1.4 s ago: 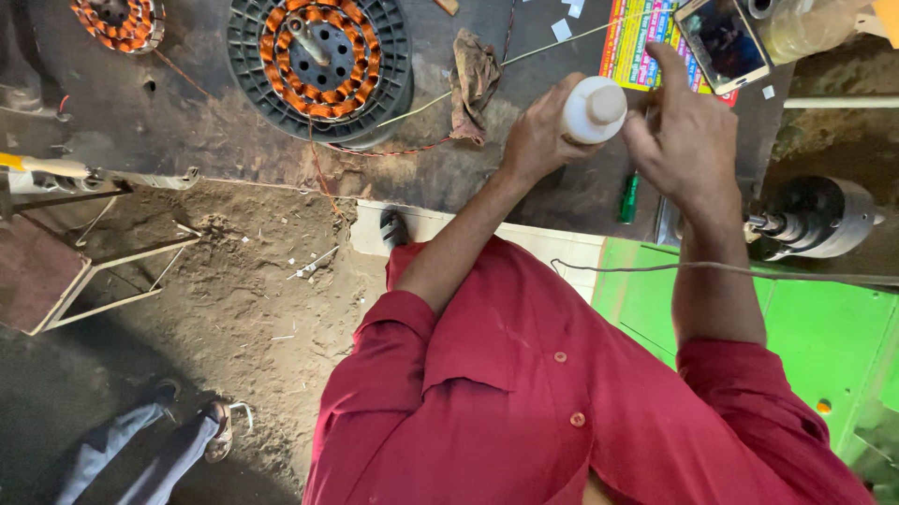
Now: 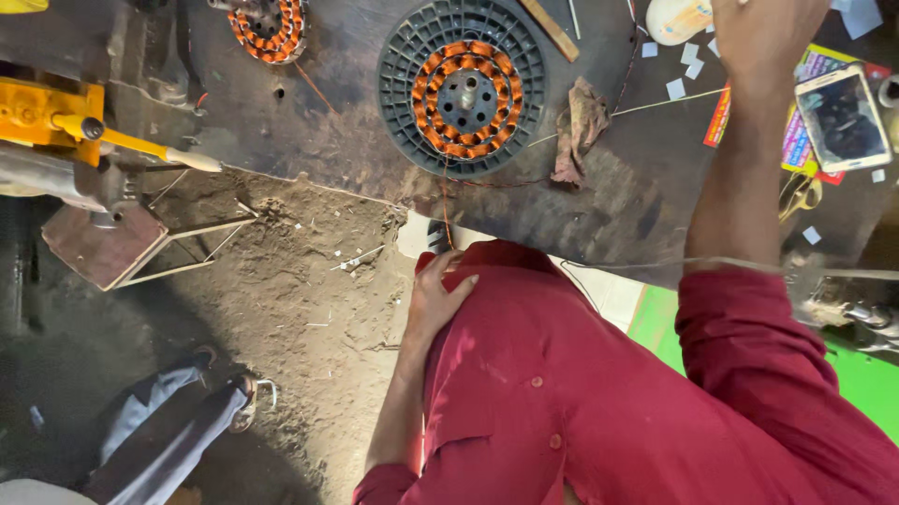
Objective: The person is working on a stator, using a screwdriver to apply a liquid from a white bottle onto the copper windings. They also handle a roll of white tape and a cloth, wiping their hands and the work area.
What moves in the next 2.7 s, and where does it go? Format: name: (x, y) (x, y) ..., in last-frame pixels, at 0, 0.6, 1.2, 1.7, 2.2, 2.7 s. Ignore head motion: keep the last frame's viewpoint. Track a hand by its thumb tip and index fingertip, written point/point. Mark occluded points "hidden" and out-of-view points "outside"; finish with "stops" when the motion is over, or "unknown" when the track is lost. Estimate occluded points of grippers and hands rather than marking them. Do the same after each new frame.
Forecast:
dirty cloth rag: (577, 129) (640, 156) (529, 264) (370, 372) (324, 425) (334, 415)
left hand: (476, 280)/(461, 252) (496, 289)/(490, 256) (481, 276)/(484, 272) (325, 354)/(337, 352) (428, 397)/(391, 368) (416, 374)/(413, 351)

